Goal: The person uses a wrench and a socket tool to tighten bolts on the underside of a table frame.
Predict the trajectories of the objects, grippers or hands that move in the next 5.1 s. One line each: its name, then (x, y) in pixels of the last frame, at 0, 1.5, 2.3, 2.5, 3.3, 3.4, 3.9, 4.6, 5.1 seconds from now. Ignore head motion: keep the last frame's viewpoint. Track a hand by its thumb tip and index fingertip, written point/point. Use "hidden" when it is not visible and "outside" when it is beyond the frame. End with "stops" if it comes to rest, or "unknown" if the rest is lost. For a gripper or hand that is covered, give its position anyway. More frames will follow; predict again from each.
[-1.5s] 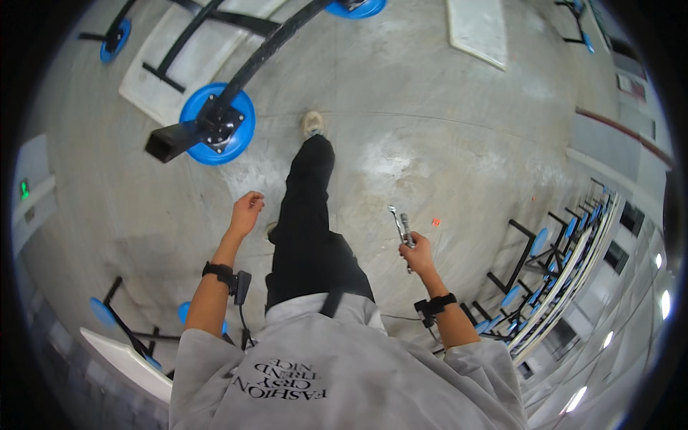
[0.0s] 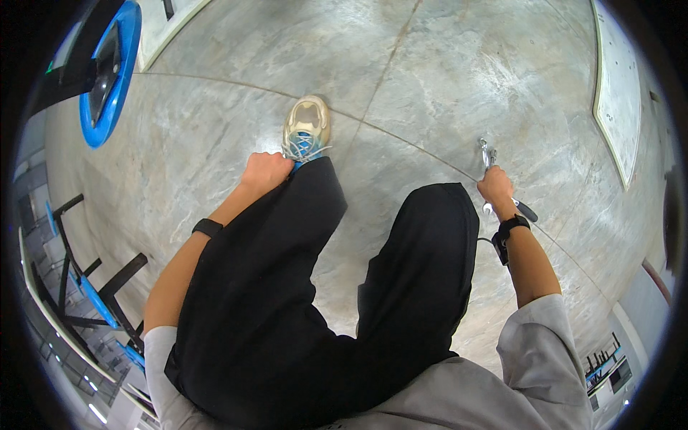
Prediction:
silver open-end wrench: (487, 183) (487, 170) hidden hidden hidden hidden outside outside outside
ratchet socket wrench with black grip: (501, 188) (491, 167) hidden hidden outside outside (480, 107) hidden hidden

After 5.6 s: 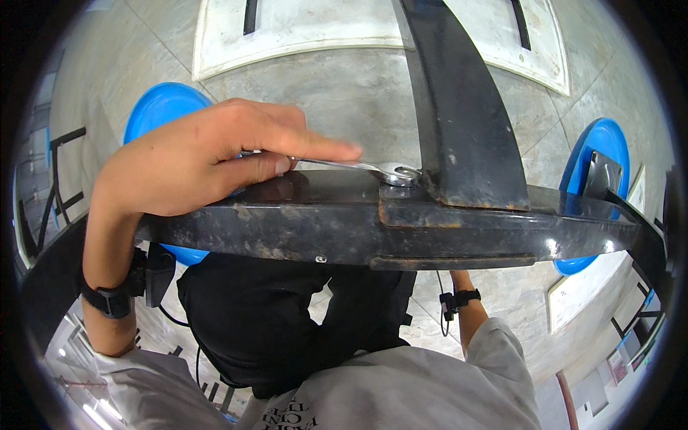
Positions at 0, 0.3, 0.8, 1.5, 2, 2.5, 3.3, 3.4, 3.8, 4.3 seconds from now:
silver open-end wrench: (328, 164) (329, 164) (397, 170) hidden hidden hidden hidden hidden hidden hidden
ratchet socket wrench with black grip: hidden hidden (454, 246) (425, 282) (400, 273) (392, 266) (386, 263) (387, 264) (397, 266) (396, 266)
left hand: (277, 174)/(349, 157) (286, 173)/(367, 164) (320, 252)/(396, 158) (333, 184)/(355, 134) (343, 187)/(364, 137) (346, 177)/(363, 132) (349, 177)/(369, 133) (349, 177)/(369, 133) (348, 183)/(361, 137) (339, 179)/(362, 131)
right hand: (437, 247)/(439, 243) (433, 243)/(435, 239) (448, 249)/(455, 241) (450, 264)/(442, 257) (432, 253)/(421, 250) (433, 250)/(423, 246) (429, 251)/(413, 235) (429, 255)/(414, 240) (389, 261)/(381, 246) (419, 249)/(404, 228)

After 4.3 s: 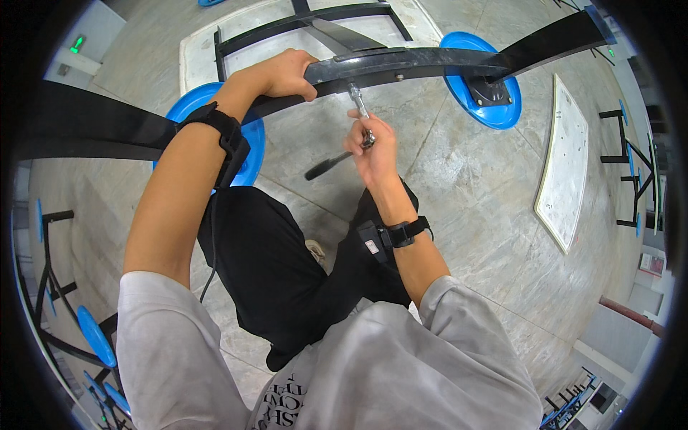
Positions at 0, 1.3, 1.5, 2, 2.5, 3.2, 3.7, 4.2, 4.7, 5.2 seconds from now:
ratchet socket wrench with black grip: (360, 146) (359, 145) (359, 146) (369, 124) (368, 127) (366, 126) (355, 141) (356, 141) (359, 134) (372, 124)
right hand: (366, 120)/(352, 114) (373, 117)/(358, 115) (374, 117)/(359, 116) (365, 117)/(356, 120) (357, 124)/(368, 119) (354, 125)/(352, 121) (358, 120)/(354, 115) (361, 115)/(357, 111) (355, 122)/(353, 118) (365, 127)/(372, 117)

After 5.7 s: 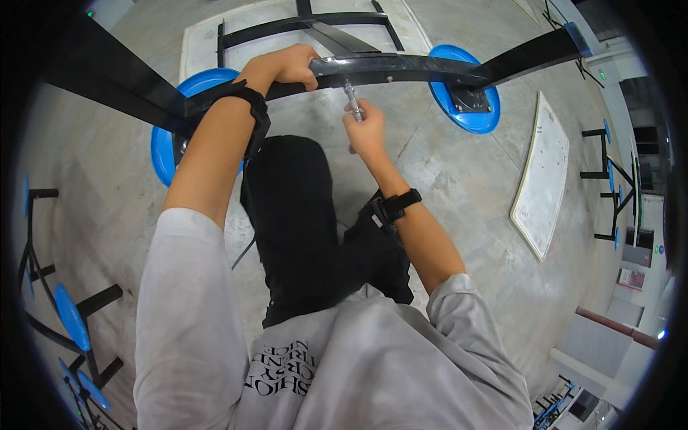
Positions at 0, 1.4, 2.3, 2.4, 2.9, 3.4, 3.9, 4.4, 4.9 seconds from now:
ratchet socket wrench with black grip: (358, 118) (354, 118) (353, 123) (349, 122) (351, 132) (344, 130) (348, 126) (348, 134) (356, 124)
left hand: (308, 87)/(310, 73) (306, 87)/(310, 75) (305, 86)/(330, 59) (308, 88)/(334, 62) (304, 91)/(337, 64) (305, 82)/(337, 55) (306, 88)/(336, 63) (309, 88)/(342, 61) (308, 90)/(337, 65)

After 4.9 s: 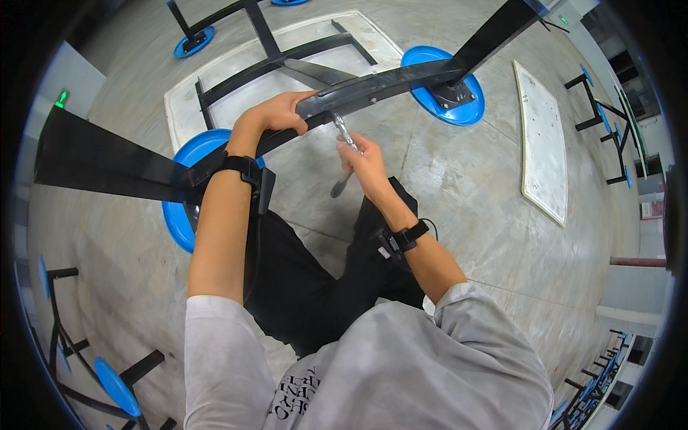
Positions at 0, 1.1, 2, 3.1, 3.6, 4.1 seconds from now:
ratchet socket wrench with black grip: (354, 153) (349, 166) (347, 150) (369, 175) (362, 170) (354, 170)
right hand: (340, 147)/(337, 148) (353, 137)/(349, 140) (337, 144)/(339, 143) (367, 143)/(358, 150) (365, 140)/(355, 145) (359, 140)/(350, 143)

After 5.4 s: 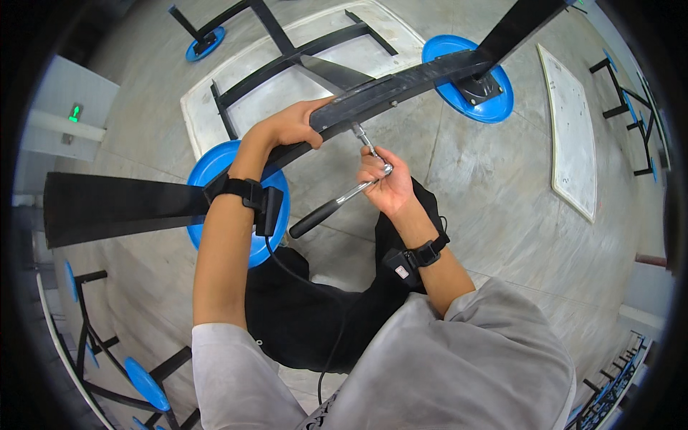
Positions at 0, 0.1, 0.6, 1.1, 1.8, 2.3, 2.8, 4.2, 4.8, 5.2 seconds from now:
ratchet socket wrench with black grip: (372, 180) (369, 178) (384, 171) (377, 186) (371, 175) (379, 169) (372, 183) (392, 160) (406, 179) (374, 182)
left hand: (318, 143)/(339, 102) (314, 145)/(335, 104) (314, 144)/(335, 105) (312, 144)/(331, 105) (311, 143)/(330, 103) (310, 145)/(327, 106) (311, 144)/(325, 101) (318, 140)/(337, 101) (325, 137)/(345, 94) (310, 143)/(330, 106)
right hand: (379, 147)/(370, 150) (371, 148)/(362, 153) (372, 162)/(375, 160) (384, 154)/(376, 159) (376, 144)/(370, 146) (369, 160)/(374, 162) (378, 151)/(366, 157) (382, 156)/(385, 143) (414, 150)/(408, 155) (378, 152)/(372, 158)

